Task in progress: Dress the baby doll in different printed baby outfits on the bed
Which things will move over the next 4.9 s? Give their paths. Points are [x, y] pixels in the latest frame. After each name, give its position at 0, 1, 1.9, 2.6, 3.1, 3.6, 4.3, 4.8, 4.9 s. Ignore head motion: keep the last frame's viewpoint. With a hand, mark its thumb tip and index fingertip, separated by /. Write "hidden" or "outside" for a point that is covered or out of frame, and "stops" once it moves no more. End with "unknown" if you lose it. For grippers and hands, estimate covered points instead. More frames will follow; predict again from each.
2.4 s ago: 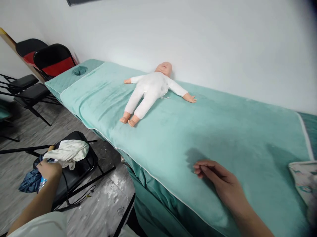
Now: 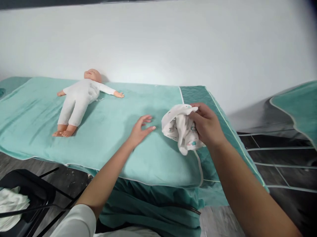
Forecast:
white printed baby shirt: [177, 122] [167, 118] [155, 124] [135, 132] [142, 132] [143, 131] [141, 127] [143, 121] [143, 122]
white printed baby pants: [192, 140] [155, 121] [199, 130] [214, 142] stops
left hand: [155, 127]/[151, 117] [144, 114]/[148, 114] [143, 120]/[139, 113] [138, 98]/[137, 103] [102, 107]/[105, 102] [111, 110]/[109, 110] [134, 114]/[132, 105] [138, 106]/[133, 101] [138, 107]/[132, 102]
right hand: [186, 112]/[187, 109] [152, 123]/[156, 112] [202, 129]/[204, 127] [142, 104]/[144, 98] [193, 116]/[180, 114] [181, 110]/[174, 105] [146, 115]/[150, 106] [146, 109]/[150, 103] [146, 109]/[150, 103]

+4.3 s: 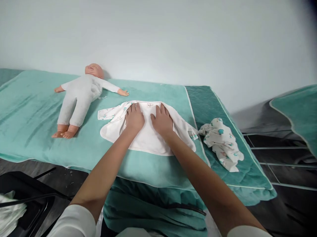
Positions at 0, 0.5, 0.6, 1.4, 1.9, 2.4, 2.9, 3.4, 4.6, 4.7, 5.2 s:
white printed baby shirt: [148, 128] [149, 123] [148, 123] [149, 121] [150, 121] [150, 122] [149, 123] [148, 123] [147, 121] [146, 121] [147, 124]
left hand: [140, 113]/[137, 104] [143, 105]/[138, 100] [143, 107]/[137, 101] [143, 139]/[139, 128] [142, 138]/[139, 128] [142, 138]/[140, 130] [123, 123]/[125, 116] [117, 119]/[116, 113] [129, 136]/[131, 130] [129, 140]/[130, 133] [77, 113]/[75, 105]
right hand: [153, 115]/[157, 106] [152, 108]/[156, 102] [152, 109]/[156, 102] [176, 134]/[170, 128] [203, 111]/[197, 110] [179, 117]/[173, 112] [137, 110]/[137, 103] [132, 104]/[133, 102] [151, 120]/[159, 111] [152, 124]/[159, 115] [123, 107]/[126, 100]

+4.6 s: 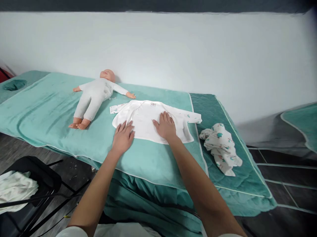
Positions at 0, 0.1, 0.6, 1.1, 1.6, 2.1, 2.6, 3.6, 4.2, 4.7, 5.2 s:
baby doll: [98, 91] [98, 91] [98, 91] [99, 91] [129, 91] [158, 109] [158, 115] [158, 114] [159, 114] [159, 113] [159, 111]
white printed baby shirt: [151, 122] [150, 121] [150, 124] [153, 126] [153, 126] [153, 126] [130, 124] [137, 124] [135, 125] [137, 122] [139, 118]
left hand: [133, 132]/[135, 127] [133, 136]/[135, 130] [92, 108]/[91, 102] [90, 92]/[96, 100] [120, 91]/[125, 99] [154, 111]/[152, 111] [142, 107]/[143, 109] [127, 105]/[126, 103] [136, 104]/[137, 105] [130, 105]/[130, 107] [146, 95]/[145, 98]
right hand: [155, 120]/[162, 113] [155, 124]/[163, 117] [130, 106]/[133, 101] unknown

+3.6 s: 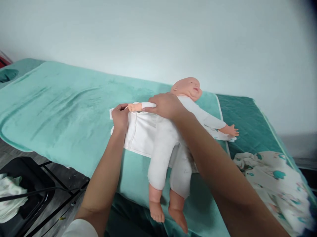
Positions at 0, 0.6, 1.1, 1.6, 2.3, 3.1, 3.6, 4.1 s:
baby doll: [174, 126] [174, 124] [174, 124] [174, 120] [167, 123] [160, 123] [157, 122] [154, 119]
white printed baby shirt: [142, 134] [140, 135] [143, 131] [145, 128] [158, 134] [170, 131] [176, 134] [187, 137]
left hand: [131, 108]/[129, 106] [142, 108]/[144, 109] [135, 109]/[135, 112] [158, 97]/[156, 101] [176, 102]/[174, 106] [207, 120]/[207, 117] [196, 114]/[199, 113] [198, 119]/[190, 115]
right hand: [143, 108]/[153, 110] [144, 106]/[147, 106] [189, 107]/[190, 102] [196, 112]/[195, 107] [187, 117]/[184, 106] [198, 130]/[204, 131] [224, 122]/[222, 126] [274, 117]/[235, 121]

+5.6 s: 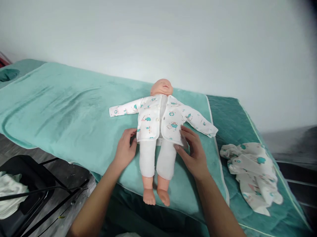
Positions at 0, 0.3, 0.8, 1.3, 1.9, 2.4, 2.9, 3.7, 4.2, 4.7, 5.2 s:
baby doll: [160, 122] [160, 122] [160, 122] [160, 122] [160, 122] [160, 122] [160, 122] [160, 122] [162, 120] [163, 113] [162, 114]
left hand: [135, 139]/[139, 131] [139, 142]/[139, 139] [130, 144]/[131, 139] [139, 112]/[140, 113] [139, 111]/[139, 113] [139, 110]/[140, 114] [140, 108]/[139, 114] [140, 107]/[142, 115] [145, 110]/[150, 114] [142, 102]/[149, 104] [115, 97]/[118, 96]
right hand: [176, 146]/[180, 132] [178, 143]/[181, 137] [183, 152]/[186, 141] [167, 100]/[172, 106] [164, 100]/[163, 101] [156, 100]/[160, 104] unknown

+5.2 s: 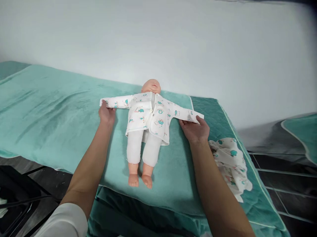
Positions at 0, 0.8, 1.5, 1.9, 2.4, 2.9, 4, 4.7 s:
white printed baby pants: [231, 166] [226, 161] [222, 166] [222, 166] [222, 166] [222, 166] [226, 172] outside
left hand: [103, 100]/[106, 99] [109, 108]/[108, 105] [137, 130]/[138, 122] unknown
right hand: [195, 116]/[193, 112] [214, 156]/[220, 150] [159, 140]/[158, 130] [179, 131]/[182, 128] [167, 139]/[175, 128] [166, 141]/[173, 130] [208, 166]/[198, 147] [165, 180]/[181, 177]

